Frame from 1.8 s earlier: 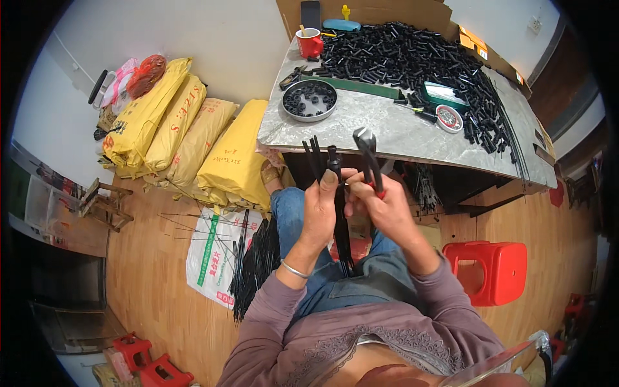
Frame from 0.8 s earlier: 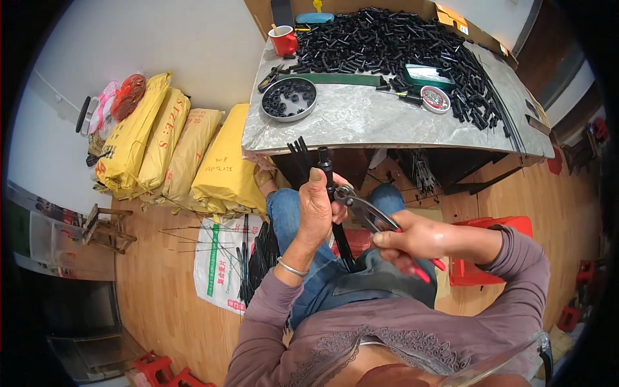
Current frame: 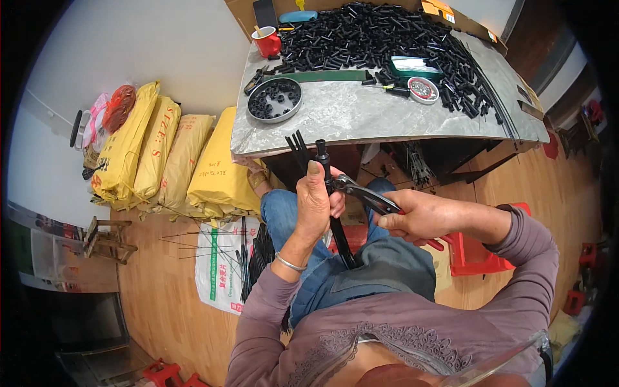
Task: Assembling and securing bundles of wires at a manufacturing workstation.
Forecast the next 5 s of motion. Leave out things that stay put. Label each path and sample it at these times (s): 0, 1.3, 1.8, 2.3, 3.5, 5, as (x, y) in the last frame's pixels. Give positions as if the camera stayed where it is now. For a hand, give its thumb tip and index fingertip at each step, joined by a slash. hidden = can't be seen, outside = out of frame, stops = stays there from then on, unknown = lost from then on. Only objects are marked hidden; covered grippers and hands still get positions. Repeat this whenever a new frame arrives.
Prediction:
red-handled pincers: (379, 202) (400, 116) stops
bundle of black wire ribs: (333, 211) (403, 175) (364, 176) (342, 214) (345, 211) (338, 199)
left hand: (310, 162)/(343, 181) (273, 161)/(298, 163) (380, 180)/(372, 162) (344, 183)/(341, 180) (342, 181)/(340, 185) (311, 146)/(321, 147)
right hand: (378, 223)/(383, 225) (446, 171)/(422, 161) (339, 204)/(347, 198) (343, 194)/(344, 191) (338, 200)/(338, 193) (329, 181)/(332, 185)

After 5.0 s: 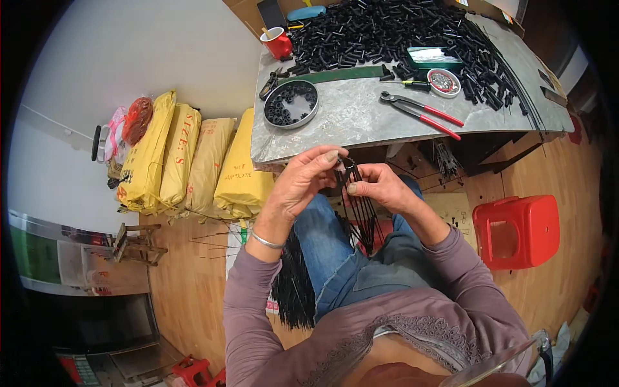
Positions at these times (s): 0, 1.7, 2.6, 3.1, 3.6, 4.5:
bundle of black wire ribs: (359, 205) (361, 210) (364, 209) (369, 209) (378, 217) (363, 217)
left hand: (328, 153)/(339, 151) (333, 159)/(335, 157) (342, 173)/(339, 156) (344, 182)/(338, 160) (353, 191)/(360, 174) (348, 179)/(342, 167)
right hand: (349, 187)/(352, 189) (344, 191)/(350, 195) (352, 180)/(353, 186) (354, 181)/(357, 186) (360, 194)/(367, 198) (349, 192)/(360, 191)

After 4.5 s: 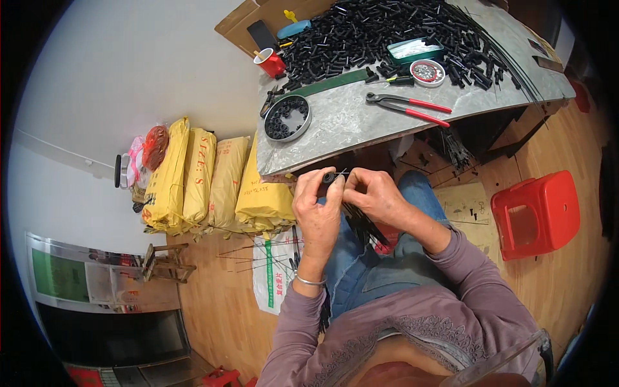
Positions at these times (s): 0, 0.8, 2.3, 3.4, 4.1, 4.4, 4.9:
red-handled pincers: (406, 106) (406, 106) (406, 106) (384, 143) (374, 217) (362, 198) (365, 216)
bundle of black wire ribs: (358, 215) (357, 221) (340, 232) (341, 231) (336, 231) (328, 238) (325, 241)
left hand: (337, 181)/(331, 171) (334, 193)/(333, 183) (291, 190)/(320, 195) (298, 183)/(337, 186) (302, 183)/(337, 191) (290, 185)/(330, 195) (288, 191)/(329, 200)
right hand: (342, 193)/(354, 191) (347, 199)/(352, 204) (327, 184)/(334, 181) (396, 155)/(403, 141) (391, 234)/(386, 228) (386, 209)/(380, 206) (381, 224)/(386, 228)

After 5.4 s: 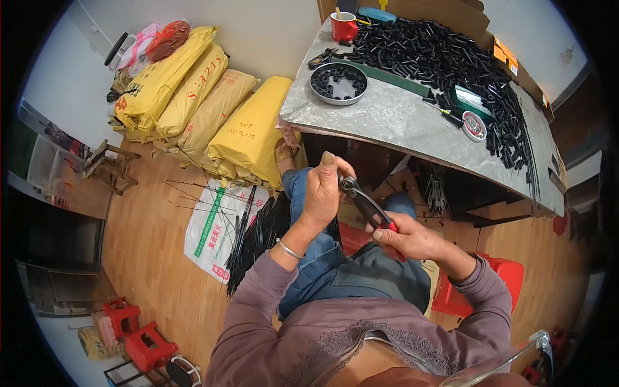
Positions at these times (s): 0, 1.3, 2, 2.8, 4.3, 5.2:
red-handled pincers: (373, 213) (378, 224) (483, 126) (471, 109) (349, 153) (317, 210)
bundle of black wire ribs: (335, 221) (341, 222) (358, 216) (372, 207) (331, 217) (328, 223)
left hand: (324, 153)/(350, 182) (331, 158)/(354, 197) (338, 150)/(363, 179) (343, 163)/(375, 168) (314, 177)/(341, 165) (308, 172)/(336, 175)
right hand: (377, 232)/(370, 227) (372, 237)/(377, 256) (477, 128)/(478, 125) (453, 119)/(455, 131) (339, 171)/(338, 182) (334, 205)/(328, 179)

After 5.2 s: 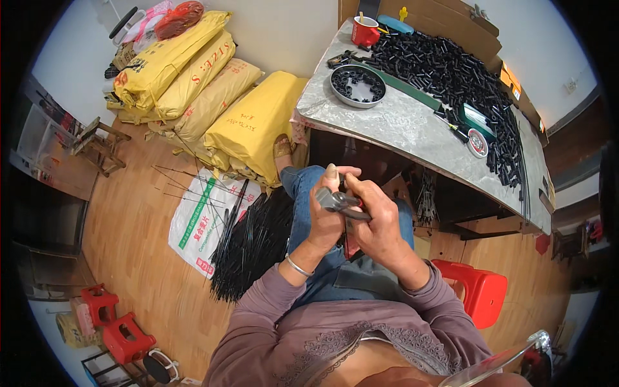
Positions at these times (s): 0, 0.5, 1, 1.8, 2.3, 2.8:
red-handled pincers: (350, 208) (384, 194) (406, 200) (397, 235) (392, 219) (406, 219)
bundle of black wire ribs: (346, 223) (341, 223) (348, 217) (358, 222) stops
left hand: (332, 169)/(355, 175) (324, 159)/(354, 185) (333, 149)/(361, 179) (351, 161)/(372, 192) (348, 158)/(369, 188) (365, 164)/(377, 191)
right hand: (353, 205)/(352, 178) (380, 214)/(365, 203) (400, 228)/(388, 222) (393, 244)/(375, 241) (394, 234)/(391, 228) (405, 236)/(400, 232)

